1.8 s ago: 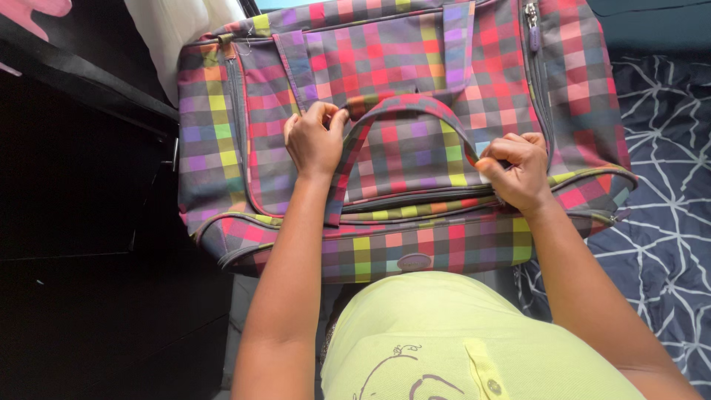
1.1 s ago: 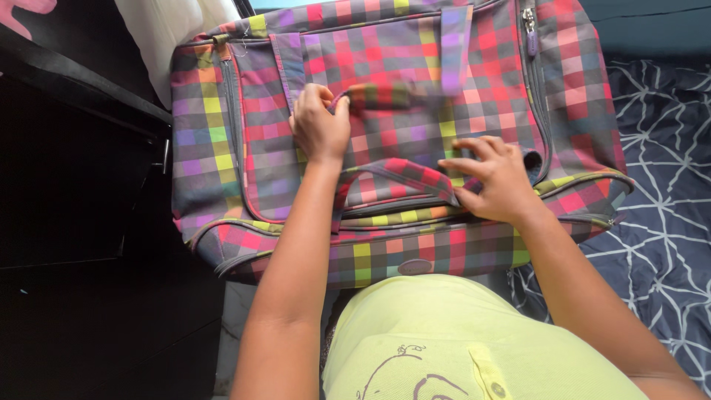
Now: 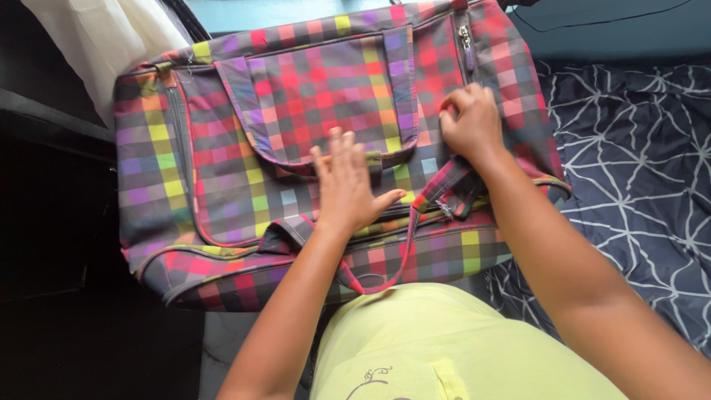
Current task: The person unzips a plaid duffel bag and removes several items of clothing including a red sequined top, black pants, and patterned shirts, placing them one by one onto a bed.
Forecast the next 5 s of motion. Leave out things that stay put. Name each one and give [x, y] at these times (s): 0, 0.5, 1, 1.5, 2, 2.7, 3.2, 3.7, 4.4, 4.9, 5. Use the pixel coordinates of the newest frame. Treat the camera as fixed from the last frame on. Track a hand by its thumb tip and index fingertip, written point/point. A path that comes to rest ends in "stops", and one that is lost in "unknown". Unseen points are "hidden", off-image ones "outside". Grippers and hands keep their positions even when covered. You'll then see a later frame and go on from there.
plaid duffel bag: [339, 158] [335, 164] [342, 169] [322, 155] [322, 132] [320, 137] [329, 129] [341, 129] [368, 146] [373, 155] [380, 156]
left hand: [405, 193]/[354, 138] [441, 144]/[446, 113] [444, 138]/[439, 106] [422, 128]/[416, 93] [431, 181]/[419, 137] [416, 155]/[414, 141] [409, 171]/[403, 152] [415, 154]/[404, 148] [357, 196]/[357, 191] [284, 219]/[277, 215] [279, 221]/[271, 218]
right hand: [446, 112]/[446, 109] [456, 81]/[474, 47] [478, 84]/[484, 70] [472, 141]/[478, 129] [475, 137]/[481, 135] [479, 136]/[483, 138] [476, 146]/[484, 148] [471, 154]/[479, 156] [380, 193]/[374, 194] [379, 201]/[379, 195] [383, 201]/[386, 195]

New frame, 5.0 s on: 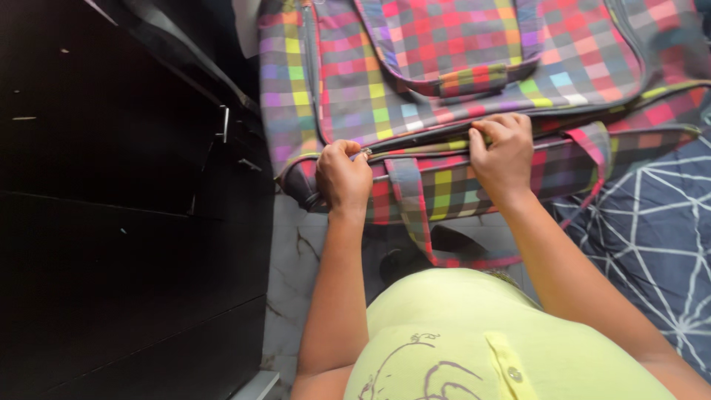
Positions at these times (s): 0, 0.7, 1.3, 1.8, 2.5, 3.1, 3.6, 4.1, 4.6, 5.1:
plaid duffel bag: [475, 80] [443, 78] [411, 76] [404, 64] [395, 82] [388, 98] [384, 89] [401, 75] [402, 72] [412, 104]
left hand: [362, 152]/[355, 149] [305, 158]/[301, 156] [267, 149]/[271, 144] [248, 82]/[243, 73] [218, 12]/[210, 4] [231, 105]/[234, 102] outside outside outside [334, 27]/outside
right hand: [472, 131]/[475, 125] [410, 106]/[401, 116] [342, 109]/[328, 118] [338, 85]/[313, 87] [343, 131]/[317, 132] [473, 86]/[486, 68] outside outside outside [442, 58]/[442, 33]

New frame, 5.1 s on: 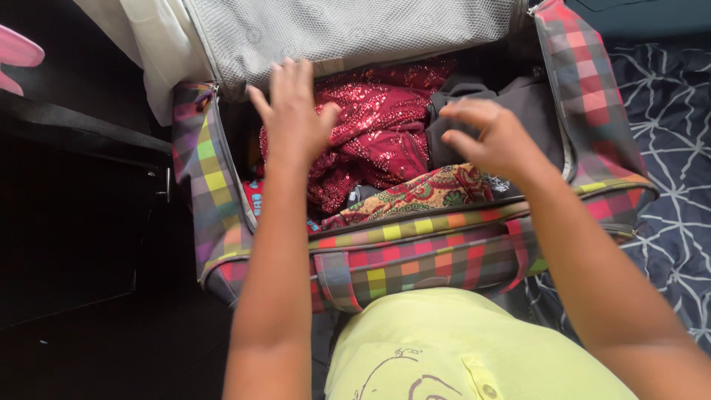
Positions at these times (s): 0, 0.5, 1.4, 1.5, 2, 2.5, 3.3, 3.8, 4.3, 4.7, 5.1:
folded paisley cloth: [422, 192] [429, 208] [415, 239] [416, 239] [425, 148] [462, 131] outside [667, 181] [700, 202] [658, 170] [658, 170]
folded black pants: [494, 122] [494, 122] [494, 122] [494, 122] [494, 122] [494, 122] [494, 122] [494, 122] [494, 122] [494, 122] [506, 184]
left hand: [337, 110]/[302, 63] [402, 265]/[364, 208] [416, 287]/[398, 264] [419, 283]/[397, 264] [406, 172]/[376, 178] [436, 132]/[421, 120] outside/[704, 187] [662, 198]/[621, 176] [694, 220]/[704, 189] [581, 187]/[576, 165] [469, 180]/[414, 165]
right hand: [445, 138]/[443, 116] [421, 241]/[426, 238] [450, 249]/[452, 226] [448, 245]/[447, 230] [462, 172]/[449, 147] [511, 149]/[507, 122] outside [700, 197]/outside [659, 191]/[675, 166] [595, 178]/[596, 159] [474, 179]/[479, 109]

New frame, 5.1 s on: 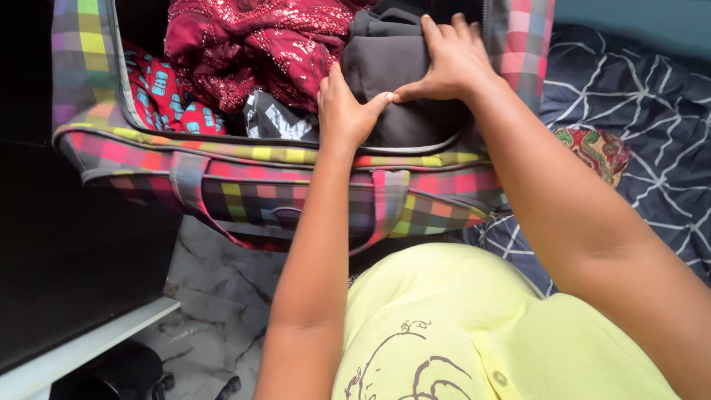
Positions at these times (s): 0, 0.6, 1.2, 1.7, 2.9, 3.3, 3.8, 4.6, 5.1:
folded black pants: [400, 78] [420, 86] [407, 57] [416, 50] outside [647, 195] [650, 187] stops
red sequined top: [256, 50] [256, 50] [256, 50] [256, 50] [256, 50] [256, 50] [256, 50] [256, 50] [339, 61]
left hand: [390, 98]/[334, 60] [418, 109]/[400, 80] [396, 57]/[375, 43] [341, 6]/outside outside [665, 188]/[620, 162] [704, 191]/[683, 160] [399, 133]/[380, 29] [356, 71]/[363, 50]
right hand: [400, 104]/[428, 15] [451, 109]/[459, 74] [426, 28]/outside [567, 29]/[468, 26] outside [687, 216]/[692, 203] [698, 175]/[700, 166] [443, 111]/[434, 95] [423, 117]/[421, 103]

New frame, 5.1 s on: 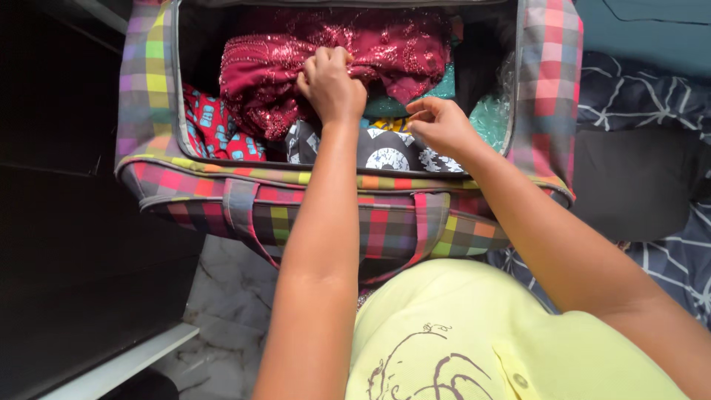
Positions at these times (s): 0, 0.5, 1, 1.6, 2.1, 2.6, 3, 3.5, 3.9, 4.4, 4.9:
red sequined top: [328, 69] [344, 71] [392, 78] [396, 78] [383, 80] [359, 66] [376, 94] [356, 92] [330, 85] [363, 100] [346, 112]
left hand: [342, 78]/[348, 57] [388, 125]/[388, 118] [308, 95]/[246, 93] [315, 94]/[284, 98] [301, 95]/[277, 97] [248, 54]/[255, 54] [299, 51]/[310, 77] [297, 99]/[300, 84] [278, 114]/[289, 69] [328, 129]/[348, 97] [349, 135]/[369, 102]
right hand: [408, 122]/[407, 108] [396, 79]/[379, 86] [451, 90]/[436, 75] [461, 90]/[460, 97] [449, 111]/[462, 88] [470, 59]/[463, 29] [453, 96]/[434, 101] [445, 85]/[464, 76] [465, 64]/[406, 74] [419, 119]/[392, 95] [517, 66]/[477, 60]

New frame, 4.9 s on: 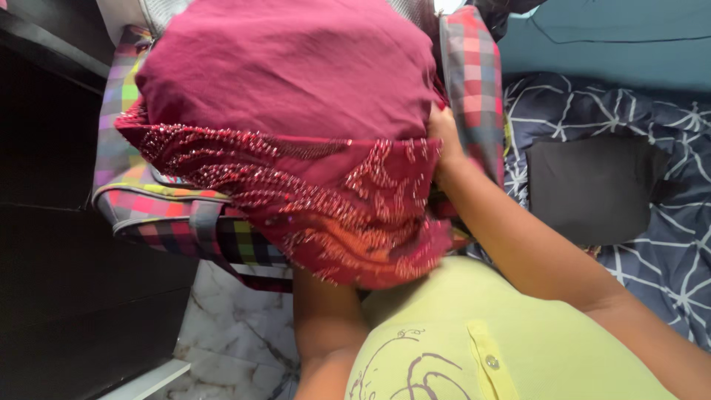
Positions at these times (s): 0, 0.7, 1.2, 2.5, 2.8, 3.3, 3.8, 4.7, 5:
red sequined top: [294, 139] [566, 145] [694, 199] [596, 183] stops
sparkly teal garment: [337, 141] [337, 141] [337, 141] [337, 141] [337, 141] [337, 141] [352, 121] [437, 126] [647, 172]
left hand: [292, 158]/[307, 127] [465, 153]/[486, 125] [625, 208]/[605, 191] [512, 226]/[530, 186] [399, 206]/[398, 177] [315, 177]/[295, 129] [325, 171]/[301, 117] [402, 139]/[416, 111] [605, 174]/[614, 161]
right hand: [438, 82]/[408, 81] outside/[675, 107] outside [533, 179]/[543, 154] [404, 181]/[401, 165] [327, 185]/[313, 126] [374, 148]/[349, 119] [480, 158]/[475, 124] [643, 203]/[662, 154]

